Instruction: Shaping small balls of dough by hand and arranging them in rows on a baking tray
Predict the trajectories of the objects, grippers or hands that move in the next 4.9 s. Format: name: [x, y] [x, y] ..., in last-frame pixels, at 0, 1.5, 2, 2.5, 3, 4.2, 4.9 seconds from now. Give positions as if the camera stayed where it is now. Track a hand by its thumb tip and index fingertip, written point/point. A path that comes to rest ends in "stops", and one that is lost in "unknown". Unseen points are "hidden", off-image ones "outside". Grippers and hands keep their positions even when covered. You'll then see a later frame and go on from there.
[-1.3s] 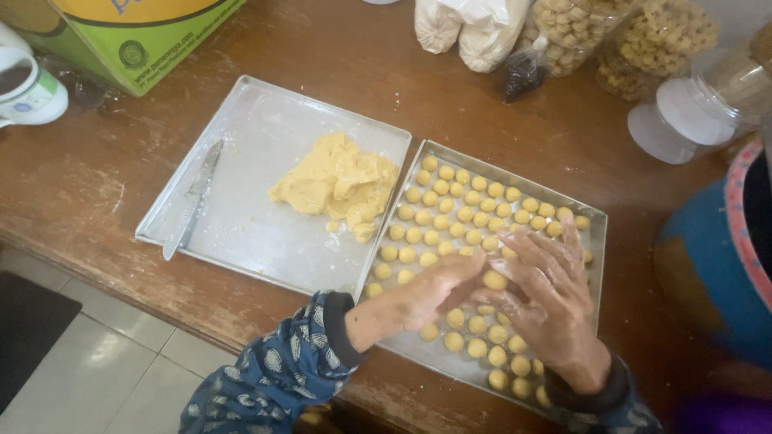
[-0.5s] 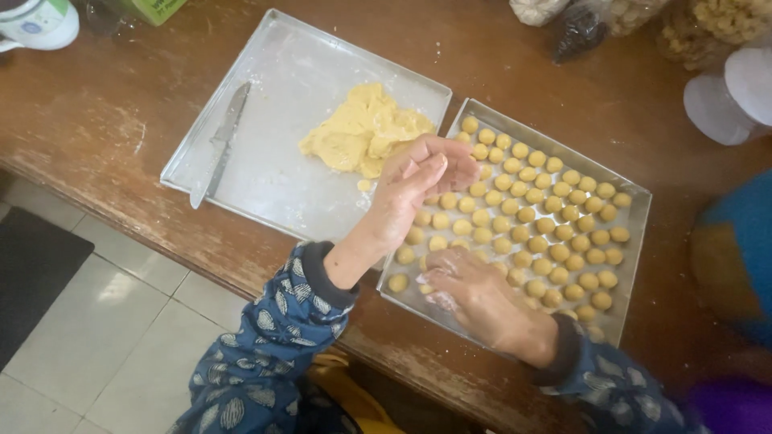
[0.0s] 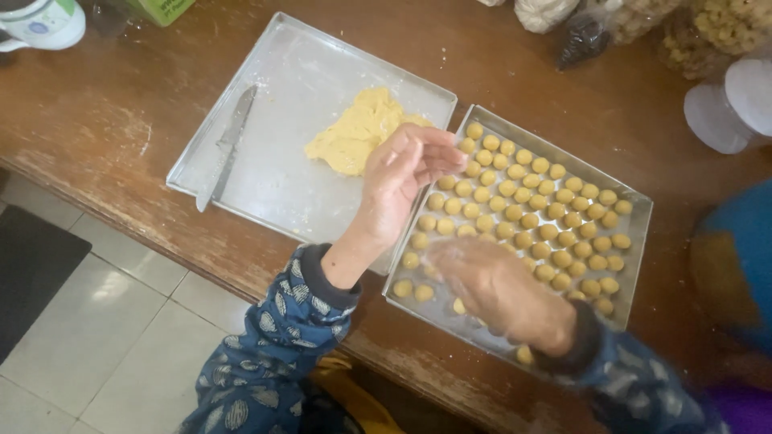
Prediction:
small yellow dough ball: hidden [565, 227] [556, 232] [547, 237] [541, 237] hidden hidden
left hand: [414, 142]/[449, 136] [553, 231]/[574, 223] [551, 238]/[578, 223] [540, 234]/[559, 209] [545, 243]/[563, 230] [528, 202]/[547, 191] [498, 194]/[525, 159]
right hand: [436, 275]/[427, 271] [553, 238]/[566, 222] [545, 245]/[566, 222] [538, 258]/[559, 217] [558, 259]/[566, 215] [463, 213]/[469, 190] [495, 267]/[507, 196]

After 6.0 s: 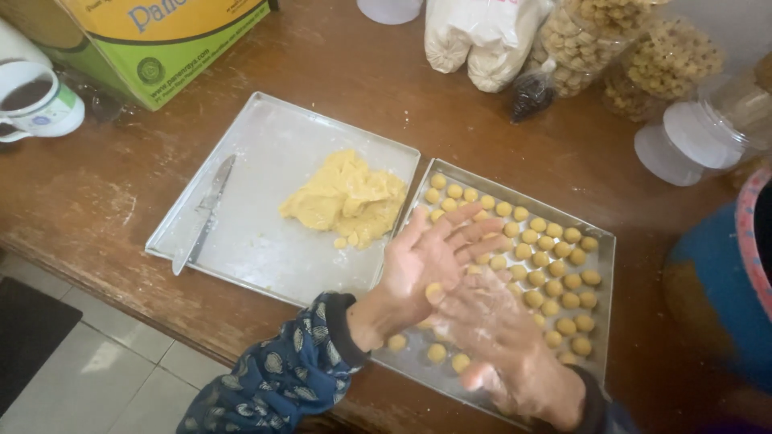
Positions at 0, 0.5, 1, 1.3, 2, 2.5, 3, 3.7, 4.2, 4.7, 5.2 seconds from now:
small yellow dough ball: [434, 292] [491, 284] [500, 280] [500, 291] hidden hidden hidden [451, 274] [441, 285] [430, 295] [462, 288]
left hand: [422, 206]/[486, 214] [485, 268]/[509, 261] [496, 287]/[518, 264] [495, 285]/[515, 286] [501, 292]/[504, 292] [485, 254]/[495, 244] [432, 206]/[465, 192] [432, 206]/[501, 217] [433, 208]/[500, 220] [426, 205]/[490, 214] [450, 224]/[515, 247]
right hand: [462, 372]/[438, 313] [491, 295]/[497, 268] [503, 294]/[513, 278] [504, 301]/[508, 284] [533, 290]/[531, 276] [379, 213]/[378, 186] [453, 294]/[436, 234] [461, 332]/[446, 278] [446, 356]/[423, 294] [456, 377]/[430, 312] [465, 299]/[465, 268]

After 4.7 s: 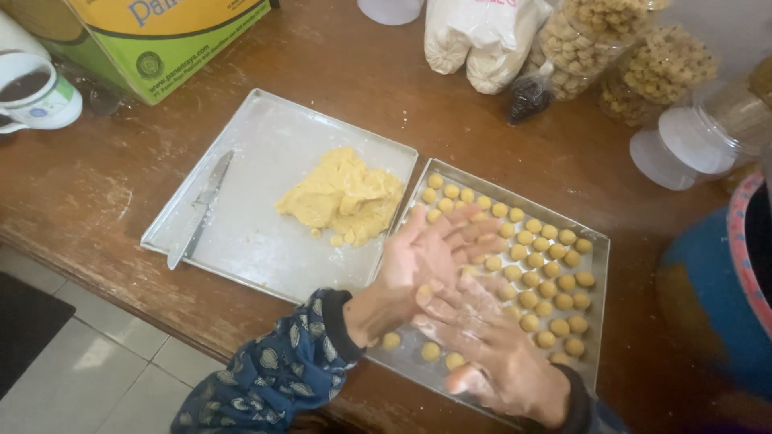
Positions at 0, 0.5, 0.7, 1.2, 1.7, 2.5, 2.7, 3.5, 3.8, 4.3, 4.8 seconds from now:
small yellow dough ball: [425, 294] [457, 288] [484, 279] [484, 284] [486, 281] [490, 276] [491, 285] [420, 346] [411, 344] stops
left hand: [422, 205]/[485, 215] [445, 224]/[510, 248] [477, 257]/[505, 256] [471, 242]/[522, 269] [430, 213]/[490, 223] [491, 265]/[514, 271] [489, 258]/[520, 292] [462, 227]/[478, 223] [465, 231]/[479, 224] stops
right hand: [448, 375]/[424, 310] [459, 298]/[459, 267] [486, 287]/[492, 261] [469, 296]/[475, 290] [443, 371]/[427, 301] [485, 287]/[499, 255] [478, 296]/[493, 263] [428, 350]/[419, 336] [424, 349]/[410, 336] [461, 347]/[420, 340] [489, 341]/[441, 335]

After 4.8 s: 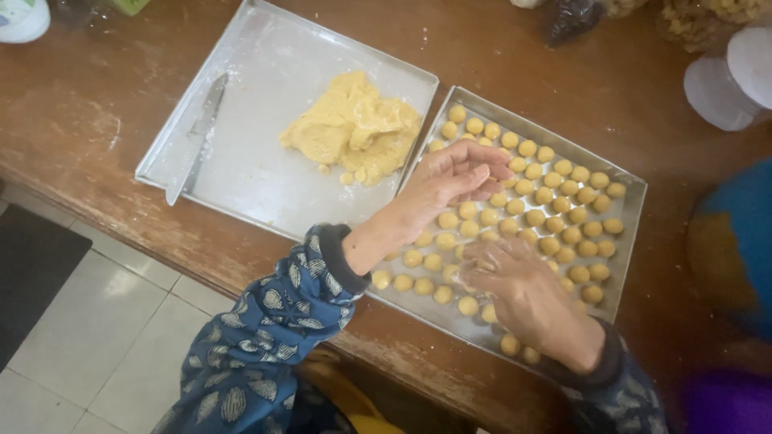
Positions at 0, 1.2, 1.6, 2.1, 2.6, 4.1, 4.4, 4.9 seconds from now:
metal baking tray of dough balls: [503, 222] [503, 222] [503, 222] [503, 222] [503, 222] [503, 222] [503, 222] [534, 213]
left hand: [490, 172]/[505, 163] [495, 191]/[501, 160] [484, 168]/[482, 201] [487, 185]/[473, 198] [495, 182]/[495, 202] [483, 187]/[484, 145] [488, 181]/[476, 121] [477, 171]/[458, 112]
right hand: [504, 286]/[454, 279] [507, 302]/[481, 307] [580, 284]/[566, 274] [612, 277]/[610, 253] [453, 351]/[456, 310] [481, 305]/[482, 308] [480, 314]/[488, 295] [475, 297]/[471, 302]

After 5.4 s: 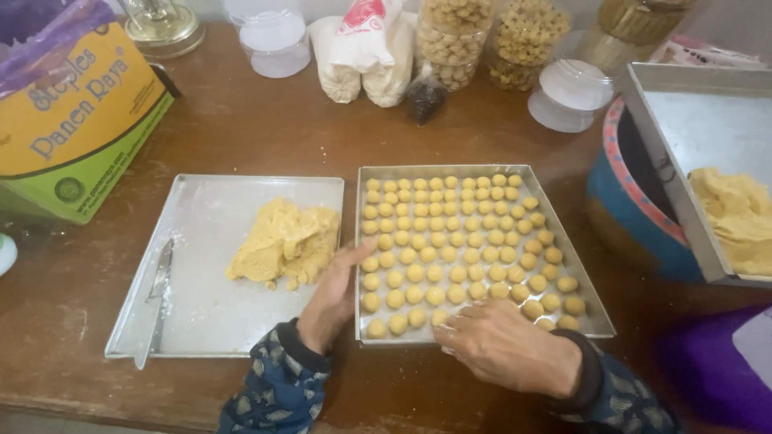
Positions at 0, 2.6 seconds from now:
right hand: [443, 342]/[454, 343] [620, 305]/[604, 274]

